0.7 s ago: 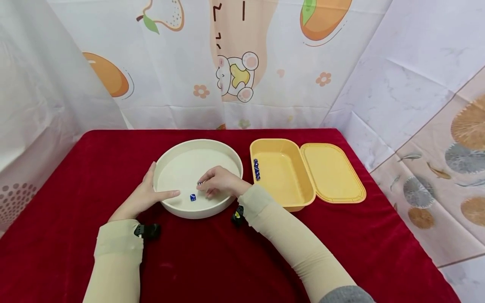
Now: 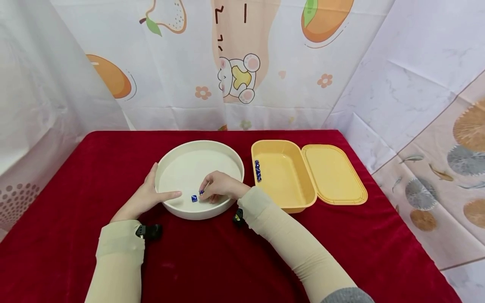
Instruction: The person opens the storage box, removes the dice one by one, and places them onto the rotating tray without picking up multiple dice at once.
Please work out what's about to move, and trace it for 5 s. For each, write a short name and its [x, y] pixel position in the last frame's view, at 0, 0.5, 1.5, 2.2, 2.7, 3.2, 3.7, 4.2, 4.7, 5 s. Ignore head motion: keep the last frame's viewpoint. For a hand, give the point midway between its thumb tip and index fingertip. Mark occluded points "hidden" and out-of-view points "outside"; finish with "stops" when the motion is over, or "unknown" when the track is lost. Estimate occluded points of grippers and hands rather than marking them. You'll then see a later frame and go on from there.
right hand: [196, 198] [196, 200] [195, 193] [197, 174] [215, 152] [238, 143] [249, 147] [254, 150] [255, 154] [255, 156]

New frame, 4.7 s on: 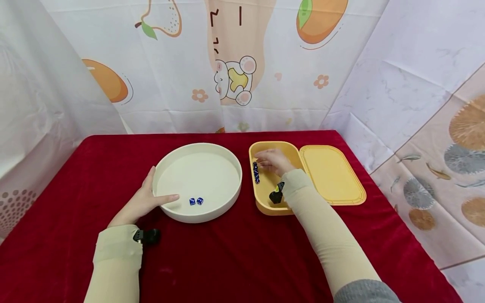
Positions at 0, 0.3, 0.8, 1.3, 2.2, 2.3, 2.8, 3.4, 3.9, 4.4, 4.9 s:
blue die with white pips: [255, 165] [255, 165] [255, 165] [256, 166] [256, 167] [256, 167] [256, 168] [256, 167] [257, 164] [260, 158] [257, 146]
right hand: [253, 156] [252, 158] [253, 160] [252, 162] [251, 165] [251, 165] [252, 167] [253, 165] [254, 163] [257, 156] [252, 142]

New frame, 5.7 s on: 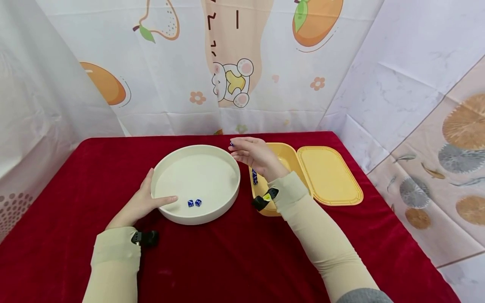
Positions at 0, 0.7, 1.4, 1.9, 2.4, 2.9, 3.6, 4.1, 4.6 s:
blue die with white pips: [232, 144] [217, 167] [200, 183] [199, 187] [199, 190] stops
right hand: [229, 141] [213, 166] [196, 181] [192, 186] [192, 190] [192, 192] [193, 191] [193, 191] [190, 186]

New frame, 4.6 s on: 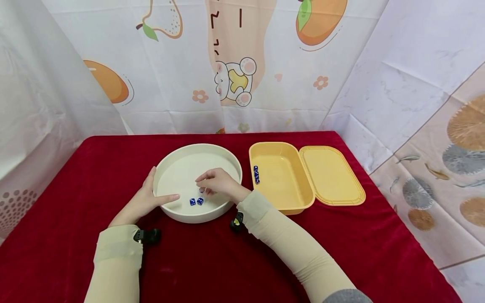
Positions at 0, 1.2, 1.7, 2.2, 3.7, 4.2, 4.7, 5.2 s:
right hand: [192, 185] [216, 147] [242, 142] [252, 151] [254, 165] stops

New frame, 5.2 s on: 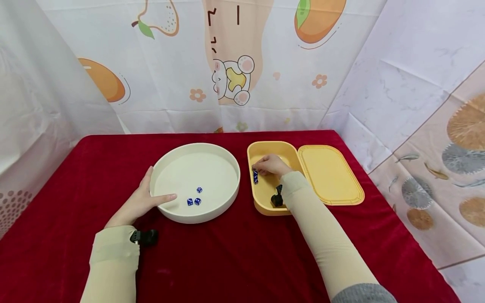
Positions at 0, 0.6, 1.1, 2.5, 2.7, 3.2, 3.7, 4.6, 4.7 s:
blue die with white pips: [255, 169] [255, 167] [256, 161] [227, 152] [223, 156] [208, 163] [205, 168] [203, 178] [203, 179]
right hand: [251, 168] [251, 166] [252, 161] [223, 148] [219, 152] [203, 162] [200, 166] [197, 176] [197, 177]

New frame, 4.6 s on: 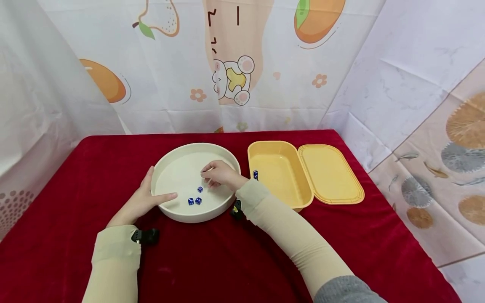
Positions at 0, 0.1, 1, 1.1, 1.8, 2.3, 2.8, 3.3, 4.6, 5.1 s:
right hand: [198, 175] [198, 176] [198, 179] [198, 180] [197, 183] [194, 181] [199, 169] [214, 152] [252, 160] [254, 168]

